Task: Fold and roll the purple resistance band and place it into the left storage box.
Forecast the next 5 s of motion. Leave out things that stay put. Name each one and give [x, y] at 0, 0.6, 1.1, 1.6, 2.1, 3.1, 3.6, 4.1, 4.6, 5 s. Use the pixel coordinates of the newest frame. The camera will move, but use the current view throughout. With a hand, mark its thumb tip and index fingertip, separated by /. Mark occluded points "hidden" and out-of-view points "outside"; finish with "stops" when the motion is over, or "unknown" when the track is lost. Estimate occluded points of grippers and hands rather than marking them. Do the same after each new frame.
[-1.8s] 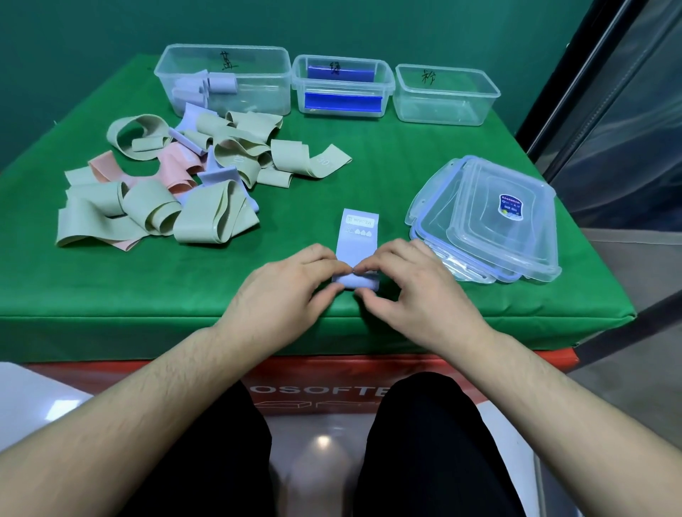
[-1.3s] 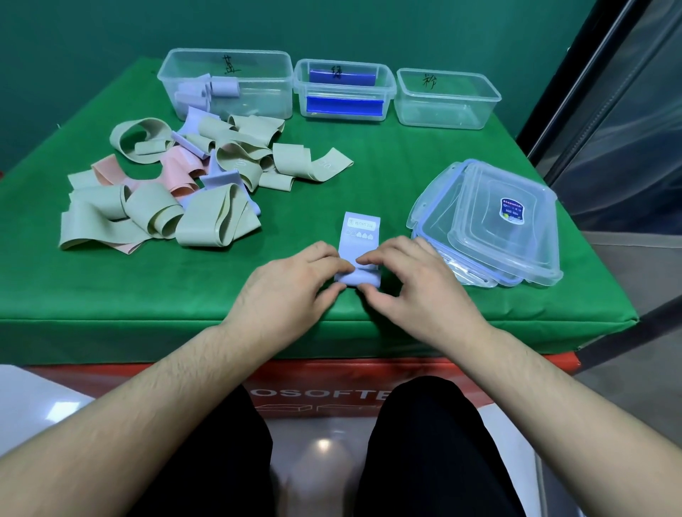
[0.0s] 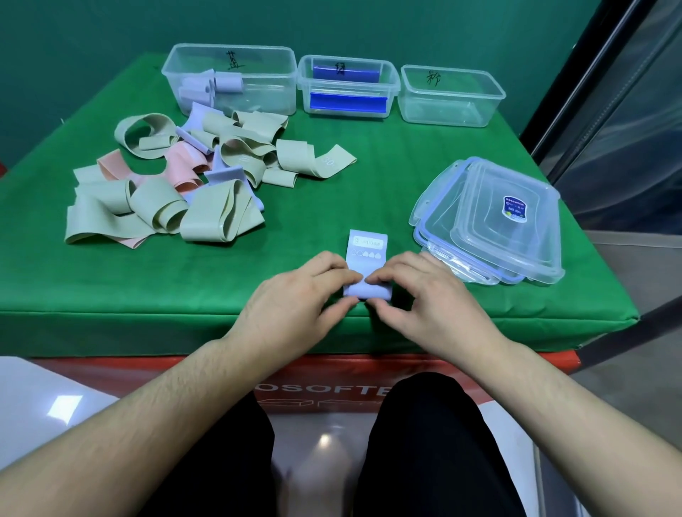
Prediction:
purple resistance band: [367, 267] [366, 262] [368, 259] [367, 273] [366, 276] [367, 266] [367, 258] [365, 245] [353, 216] [345, 220]
left hand: [358, 296]/[360, 277] [354, 288]/[358, 269] [358, 281]/[360, 259] [355, 292]/[356, 276] [357, 294]/[356, 275] [353, 281]/[357, 259] [357, 262]/[365, 240] [346, 231]/[360, 224] [346, 209]/[347, 211] [344, 200]/[351, 201]
right hand: [373, 296]/[368, 282] [376, 288]/[374, 275] [375, 280]/[370, 265] [376, 292]/[371, 274] [373, 298]/[370, 277] [377, 281]/[375, 255] [374, 265]/[372, 245] [364, 253]/[368, 228] [344, 237]/[353, 207] [325, 270]/[337, 176]

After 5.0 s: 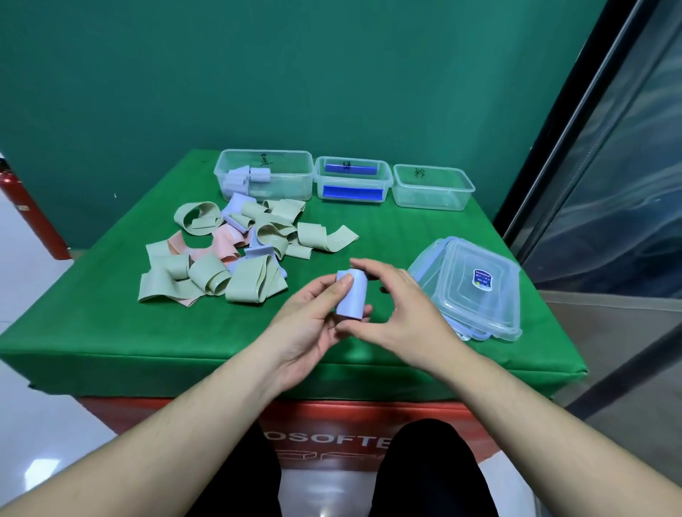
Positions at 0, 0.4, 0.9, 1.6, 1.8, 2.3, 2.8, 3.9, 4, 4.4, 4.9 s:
purple resistance band: [352, 293] [345, 280] [329, 243] [285, 199] [279, 172] [263, 152] [261, 173] stops
left hand: [352, 281]/[356, 280] [340, 264]/[358, 270] [325, 235]/[335, 241] [279, 187]/[280, 190] [273, 159]/[275, 169] [262, 155]/[260, 153] [256, 162]/[258, 165] [253, 167]/[259, 169] [252, 164]/[259, 167] [258, 158]/[267, 160] [265, 225]/[256, 219]
right hand: [338, 327]/[347, 263] [328, 306]/[341, 262] [308, 261]/[325, 213] [292, 203]/[290, 192] [282, 174]/[282, 172] [265, 154]/[269, 155] [267, 176]/[274, 163] [261, 182]/[269, 171] [262, 178]/[270, 168] [277, 150]/[269, 158] [282, 212]/[296, 207]

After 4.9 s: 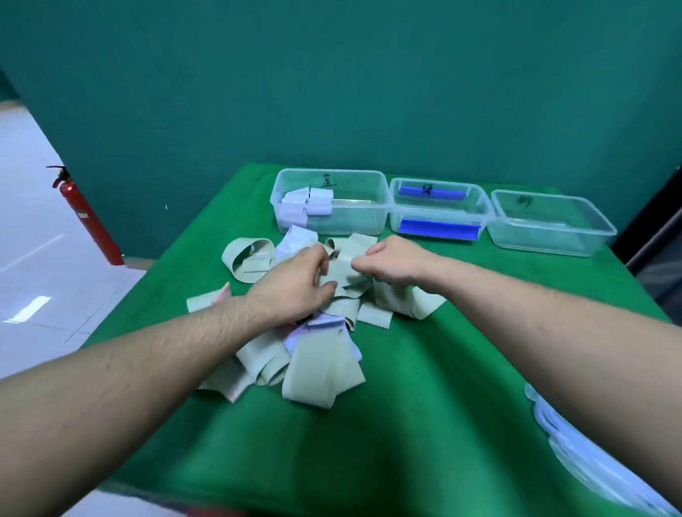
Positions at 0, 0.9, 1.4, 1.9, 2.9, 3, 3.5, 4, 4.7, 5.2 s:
purple resistance band: [323, 323] [369, 325] [489, 390] [514, 453] [506, 405] [512, 411] [516, 411] [506, 408] [502, 404] [500, 401]
left hand: [335, 283]/[323, 274] [378, 303]/[384, 282] [503, 377]/[473, 330] [496, 382]/[491, 356] [502, 449]/[504, 439] [514, 505]/[513, 481] outside/[507, 507] [504, 502]/[506, 490] [494, 497]/[493, 482] [495, 490]/[492, 479]
right hand: [359, 268]/[382, 266] [391, 318]/[396, 338] [518, 315]/[490, 350] [522, 370]/[530, 375] [520, 389]/[506, 381] [522, 425]/[515, 424] outside/[518, 503] [522, 504]/[514, 485] [524, 505]/[504, 479] [516, 494]/[503, 467]

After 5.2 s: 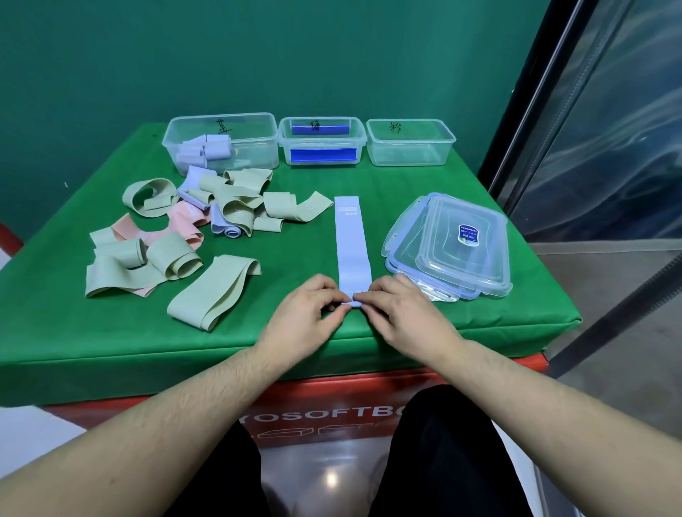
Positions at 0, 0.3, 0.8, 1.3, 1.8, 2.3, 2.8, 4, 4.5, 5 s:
left hand: [348, 307]/[348, 303] [348, 311]/[351, 302] [348, 313]/[350, 305] [348, 307]/[349, 303] [350, 311]/[349, 300] [346, 300]/[349, 294] [345, 295]/[347, 287] [345, 296]/[347, 289] [343, 305]/[345, 298] [343, 304]/[347, 293]

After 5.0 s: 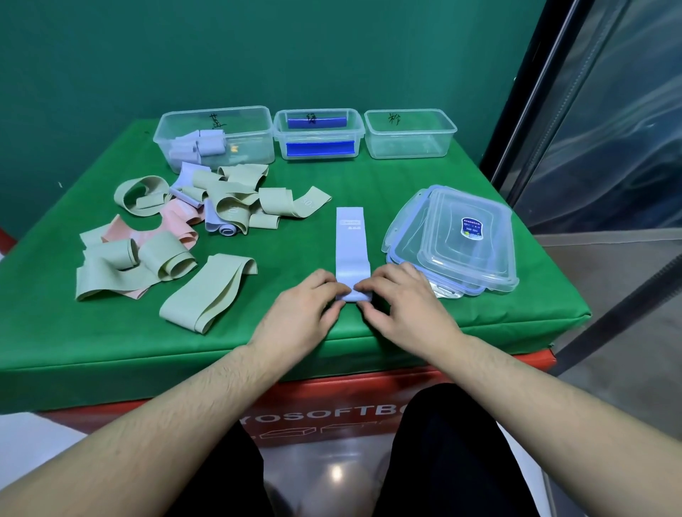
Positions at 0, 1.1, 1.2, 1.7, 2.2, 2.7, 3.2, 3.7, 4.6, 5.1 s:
purple resistance band: [353, 255] [352, 248] [352, 248] [353, 272] [353, 268] [353, 266] [353, 262] [353, 258] [351, 289] [351, 290]
left hand: [343, 303]/[347, 291] [347, 283]/[348, 271] [348, 282]/[349, 271] [348, 314]/[349, 306] [345, 309]/[349, 296] [344, 300]/[349, 283] [342, 294]/[347, 276] [346, 284]/[351, 264] [344, 318]/[346, 306] [344, 317]/[346, 301]
right hand: [362, 300]/[359, 289] [361, 288]/[357, 273] [361, 286]/[357, 272] [364, 313]/[359, 299] [361, 307]/[359, 296] [360, 303]/[358, 290] [362, 298]/[359, 282] [363, 290]/[357, 272] [362, 317]/[359, 304] [360, 318]/[356, 303]

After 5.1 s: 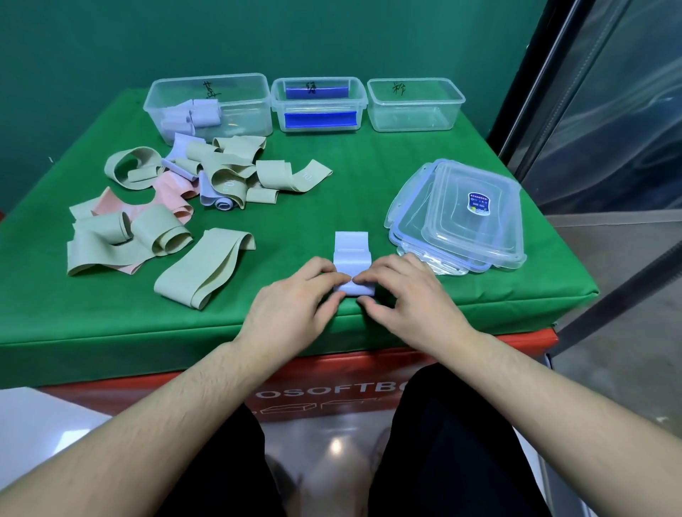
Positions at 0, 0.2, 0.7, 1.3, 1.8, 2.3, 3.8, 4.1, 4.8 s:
purple resistance band: [353, 265] [353, 262] [352, 258] [353, 253] [352, 248] [353, 262] [355, 266] [351, 258] [361, 256]
left hand: [345, 294]/[348, 277] [347, 298]/[348, 276] [346, 283]/[349, 260] [343, 275]/[347, 257] [345, 263]/[349, 245] [345, 279]/[348, 263] [342, 282]/[350, 257] [346, 263]/[349, 243] [338, 244]/[343, 239]
right hand: [362, 295]/[358, 279] [361, 287]/[356, 275] [362, 281]/[357, 264] [361, 273]/[358, 258] [363, 266]/[359, 251] [362, 277]/[358, 261] [362, 275]/[361, 254] [359, 267]/[359, 241] [347, 261]/[358, 251]

